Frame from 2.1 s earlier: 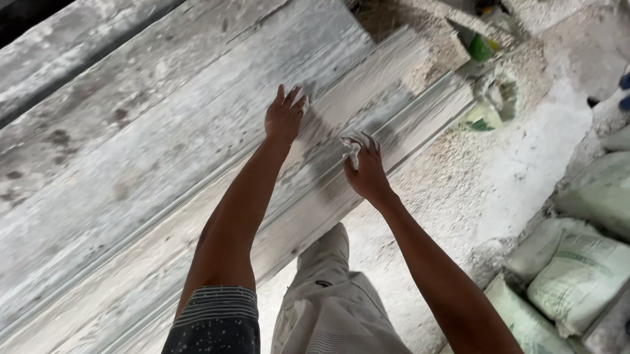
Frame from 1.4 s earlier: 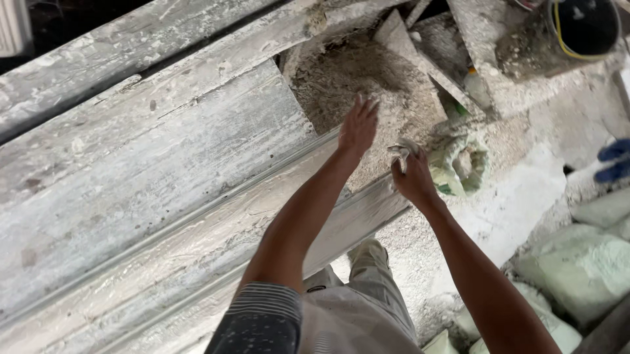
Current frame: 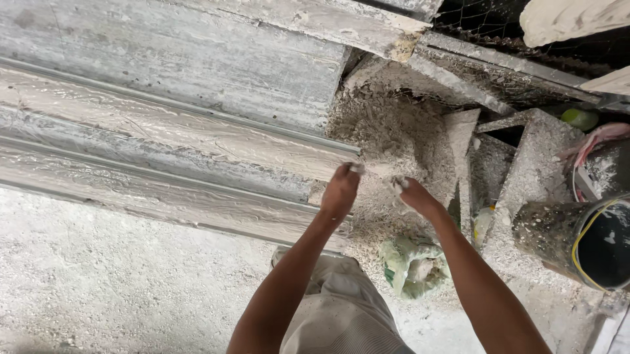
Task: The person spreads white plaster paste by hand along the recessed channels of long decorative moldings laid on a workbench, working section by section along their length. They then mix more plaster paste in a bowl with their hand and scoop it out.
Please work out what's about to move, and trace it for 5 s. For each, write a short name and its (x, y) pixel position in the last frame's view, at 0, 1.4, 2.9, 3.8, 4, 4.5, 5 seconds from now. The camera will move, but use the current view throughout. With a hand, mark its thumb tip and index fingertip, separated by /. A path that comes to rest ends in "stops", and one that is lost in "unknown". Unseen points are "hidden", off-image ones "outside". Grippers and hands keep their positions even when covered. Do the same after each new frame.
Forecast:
left hand: (360, 174)/(361, 166) (334, 176)/(329, 153) (350, 202)/(334, 187) (297, 187)/(292, 179) (301, 182)/(291, 176) (236, 162)/(226, 153) (193, 153)/(180, 141)
right hand: (389, 182)/(388, 182) (357, 181)/(357, 168) (353, 180)/(345, 157) (323, 173)/(320, 146) (308, 169)/(295, 145) (234, 147)/(215, 123) (196, 134)/(174, 110)

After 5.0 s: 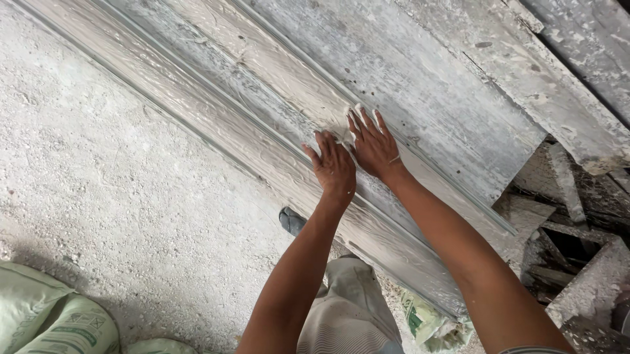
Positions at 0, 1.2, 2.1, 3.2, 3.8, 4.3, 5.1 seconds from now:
left hand: (341, 159)/(332, 141) (218, 47)/(215, 48) (299, 133)/(300, 131) (248, 42)/(249, 42) (234, 30)/(239, 11) (233, 31)/(240, 32) (349, 132)/(372, 137)
right hand: (355, 143)/(350, 114) (230, 49)/(218, 11) (345, 165)/(344, 149) (309, 115)/(309, 94) (282, 55)/(280, 25) (332, 126)/(336, 113) (395, 179)/(404, 174)

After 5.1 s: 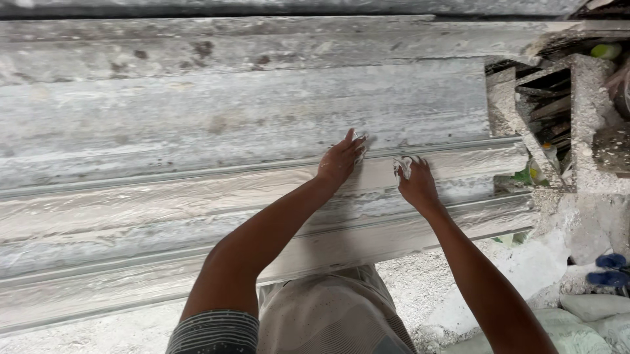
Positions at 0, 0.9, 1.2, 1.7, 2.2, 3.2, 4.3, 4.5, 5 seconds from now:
left hand: (339, 167)/(356, 155) (543, 150)/(544, 144) (492, 114)/(490, 114) (313, 207)/(298, 198) (273, 200)/(257, 201) (31, 233)/(25, 232) outside outside outside
right hand: (400, 170)/(402, 160) (550, 152)/(562, 141) (525, 123)/(546, 119) (389, 171)/(388, 153) (288, 183)/(264, 158) (16, 215)/outside outside outside outside

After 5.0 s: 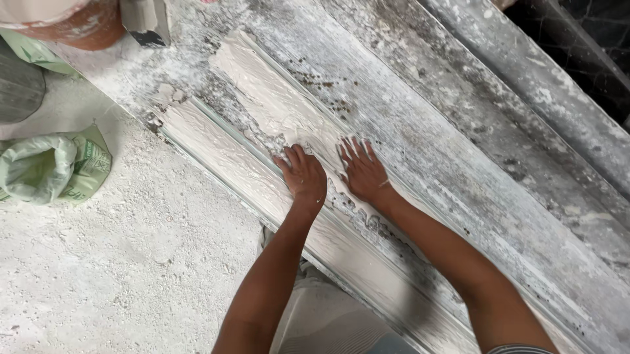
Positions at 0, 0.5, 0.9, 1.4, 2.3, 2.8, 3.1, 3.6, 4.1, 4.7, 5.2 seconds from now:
left hand: (313, 174)/(301, 159) (273, 132)/(264, 128) (228, 72)/(220, 78) (241, 41)/(228, 41) (423, 265)/(413, 248) outside outside outside outside outside outside
right hand: (341, 174)/(342, 146) (265, 117)/(266, 83) (236, 83)/(237, 48) (260, 112)/(278, 82) (447, 269)/(464, 247) (537, 339)/(549, 323) outside outside outside outside (498, 298)/(502, 276)

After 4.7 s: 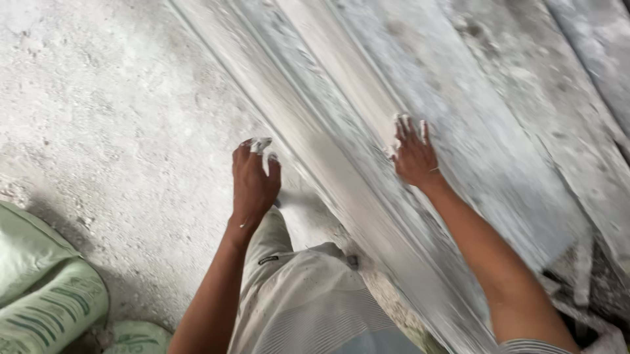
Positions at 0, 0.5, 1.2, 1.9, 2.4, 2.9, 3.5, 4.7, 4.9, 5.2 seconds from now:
left hand: (270, 164)/(266, 144) (152, 41)/(145, 36) outside outside outside outside outside outside outside outside
right hand: (390, 162)/(396, 134) (297, 18)/outside outside outside outside outside outside outside outside outside

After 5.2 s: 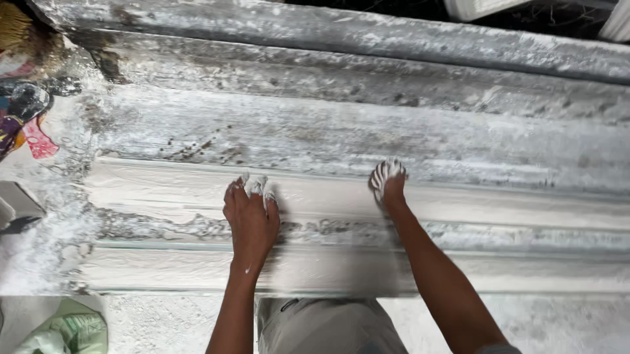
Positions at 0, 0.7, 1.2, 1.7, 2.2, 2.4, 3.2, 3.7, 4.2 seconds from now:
thin wire loop: hidden hidden hidden outside (400, 183) (377, 181) (405, 188) (415, 194) (378, 208)
left hand: (270, 202)/(261, 201) (380, 186)/(371, 176) (368, 186)/(359, 175) (387, 192)/(380, 174) (391, 193)/(392, 191) (376, 189)/(378, 185) (400, 197)/(399, 196) (409, 205)/(405, 211) (374, 216)/(373, 222)
right hand: (390, 157)/(383, 163) outside outside outside (419, 211)/(421, 193) (479, 144)/(476, 135) outside outside unknown

